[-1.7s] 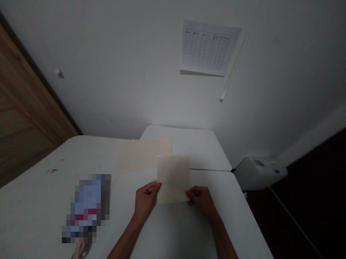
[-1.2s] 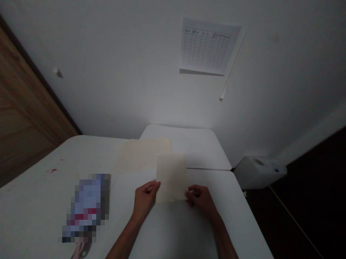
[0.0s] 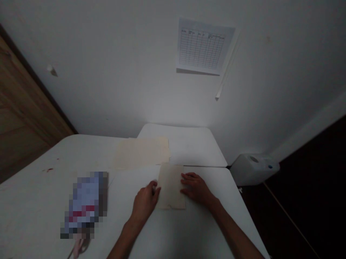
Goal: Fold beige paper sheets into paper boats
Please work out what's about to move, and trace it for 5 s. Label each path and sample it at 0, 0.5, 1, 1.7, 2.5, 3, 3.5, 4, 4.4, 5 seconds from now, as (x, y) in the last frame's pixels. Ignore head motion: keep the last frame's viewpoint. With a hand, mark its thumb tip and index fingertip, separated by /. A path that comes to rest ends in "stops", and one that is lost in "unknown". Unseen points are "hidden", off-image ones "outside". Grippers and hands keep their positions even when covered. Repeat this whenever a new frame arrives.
small beige paper sheet: (171, 187) (170, 187) (167, 187) (170, 187) (170, 186) (170, 186) (171, 187) (171, 187) (168, 191) (172, 196)
left hand: (159, 188)/(159, 187) (158, 192)/(158, 189) (172, 225)/(177, 210) (173, 208)/(167, 202) (172, 208)/(166, 198) (172, 207)/(166, 198) (172, 207)/(166, 198) (172, 206)/(166, 197) (170, 219)/(170, 209) (175, 186)/(179, 176)
right hand: (182, 191)/(180, 182) (182, 208)/(181, 181) (181, 199)/(179, 183) (186, 202)/(177, 198) (186, 204)/(178, 195) (189, 184)/(185, 177) (189, 181)/(186, 174) (188, 180)/(187, 171) (184, 185)/(180, 181) (183, 189)/(180, 174)

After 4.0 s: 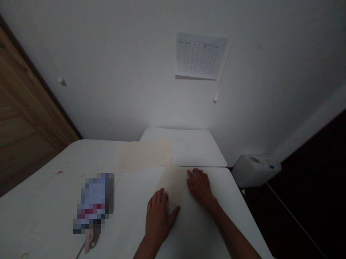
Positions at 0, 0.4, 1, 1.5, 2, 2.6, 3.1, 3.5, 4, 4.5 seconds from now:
small beige paper sheet: (174, 187) (171, 190) (175, 195) (175, 195) (173, 194) (174, 195) (173, 195) (173, 195) (172, 194) (173, 185)
left hand: (175, 205)/(169, 196) (173, 217)/(173, 208) (177, 186)/(181, 176) (177, 186)/(176, 174) (167, 188)/(165, 176) (175, 190)/(176, 177) (167, 212)/(168, 181) (159, 224)/(166, 181) (157, 213)/(160, 180) (173, 199)/(172, 184)
right hand: (189, 179)/(188, 171) (186, 184)/(182, 181) (185, 189)/(182, 174) (185, 189)/(182, 174) (186, 189)/(182, 173) (185, 190)/(181, 181) (184, 206)/(181, 180) (188, 214)/(181, 180) (185, 207)/(184, 181) (191, 198)/(189, 191)

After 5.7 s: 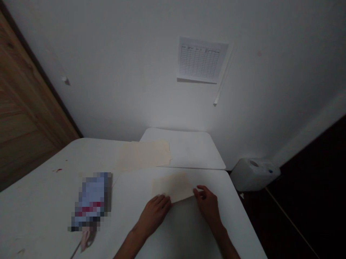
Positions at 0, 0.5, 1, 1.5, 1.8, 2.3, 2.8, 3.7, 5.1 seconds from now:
small beige paper sheet: (173, 188) (176, 190) (178, 188) (179, 192) (178, 197) (187, 202) (183, 206) (178, 192) (167, 193)
left hand: (169, 205)/(172, 203) (167, 201)/(169, 194) (162, 204)/(171, 199) (173, 198)/(173, 203) (176, 191)/(180, 192) (177, 201)/(186, 194) (172, 185)/(170, 184) (164, 182)/(164, 185) (162, 181)/(160, 181)
right hand: (195, 190)/(196, 187) (193, 188)/(195, 182) (197, 184)/(199, 180) (194, 184)/(193, 175) (191, 187)/(187, 180) (200, 192)/(191, 183) (198, 199)/(190, 184) (193, 188)/(197, 184) (171, 201)/(165, 192)

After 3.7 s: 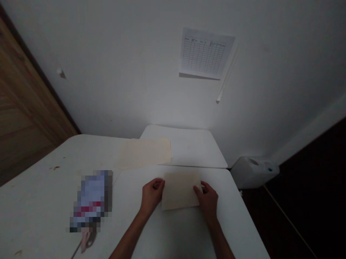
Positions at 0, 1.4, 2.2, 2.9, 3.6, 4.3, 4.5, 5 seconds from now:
small beige paper sheet: (181, 191) (169, 192) (174, 200) (178, 203) (179, 204) stops
left hand: (166, 181)/(166, 183) (164, 179)/(162, 180) (170, 184)/(169, 186) (171, 184)/(169, 184) (171, 185)/(170, 185) (172, 185)/(170, 186) stops
right hand: (196, 186)/(199, 183) (173, 200)/(167, 190) (181, 182)/(184, 173) (179, 185)/(182, 176) (179, 186)/(182, 177) (179, 186)/(182, 178) (180, 185)/(182, 179) (184, 183)/(186, 180)

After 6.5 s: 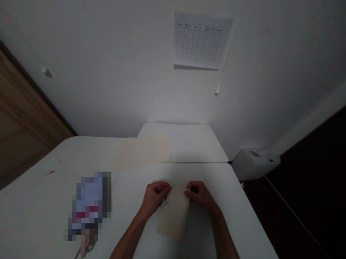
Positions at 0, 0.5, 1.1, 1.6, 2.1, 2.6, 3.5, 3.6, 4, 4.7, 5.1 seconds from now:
small beige paper sheet: (175, 212) (176, 205) (178, 204) (178, 204) (176, 203) (177, 203) (170, 212) (169, 215) (165, 218) (170, 209) (174, 204)
left hand: (172, 187)/(171, 190) (169, 183)/(168, 185) (169, 184)/(168, 185) (168, 184)/(168, 185) (167, 182)/(167, 183) (168, 183)/(167, 184) (171, 186)/(170, 187) (171, 187)/(171, 189) (170, 189)/(168, 191) (167, 184)/(166, 187) (168, 183)/(166, 184)
right hand: (185, 192)/(188, 196) (184, 184)/(185, 179) (185, 182)/(185, 186) (186, 180)/(185, 185) (185, 181)/(184, 181) (186, 181)/(187, 182) (184, 194)/(187, 197) (184, 196)/(187, 200) (181, 201)/(185, 206) (184, 189)/(186, 188) (184, 183)/(185, 182)

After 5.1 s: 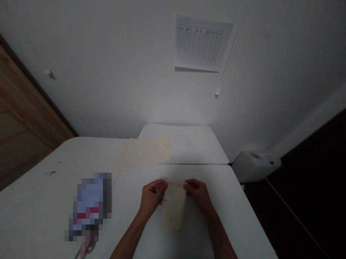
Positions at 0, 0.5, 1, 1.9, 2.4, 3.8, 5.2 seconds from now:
small beige paper sheet: (174, 206) (175, 205) (179, 203) (183, 206) (184, 207) (182, 194) (177, 203)
left hand: (168, 184)/(167, 186) (168, 184)/(167, 185) (165, 182)/(168, 184) (171, 189)/(170, 193) (171, 189)/(171, 193) (165, 182)/(165, 183) (170, 185)/(170, 185)
right hand: (185, 185)/(185, 183) (185, 185)/(187, 187) (186, 180)/(184, 180) (190, 189)/(187, 187) (189, 186)/(186, 187) (196, 183)/(198, 177) (180, 184)/(184, 174)

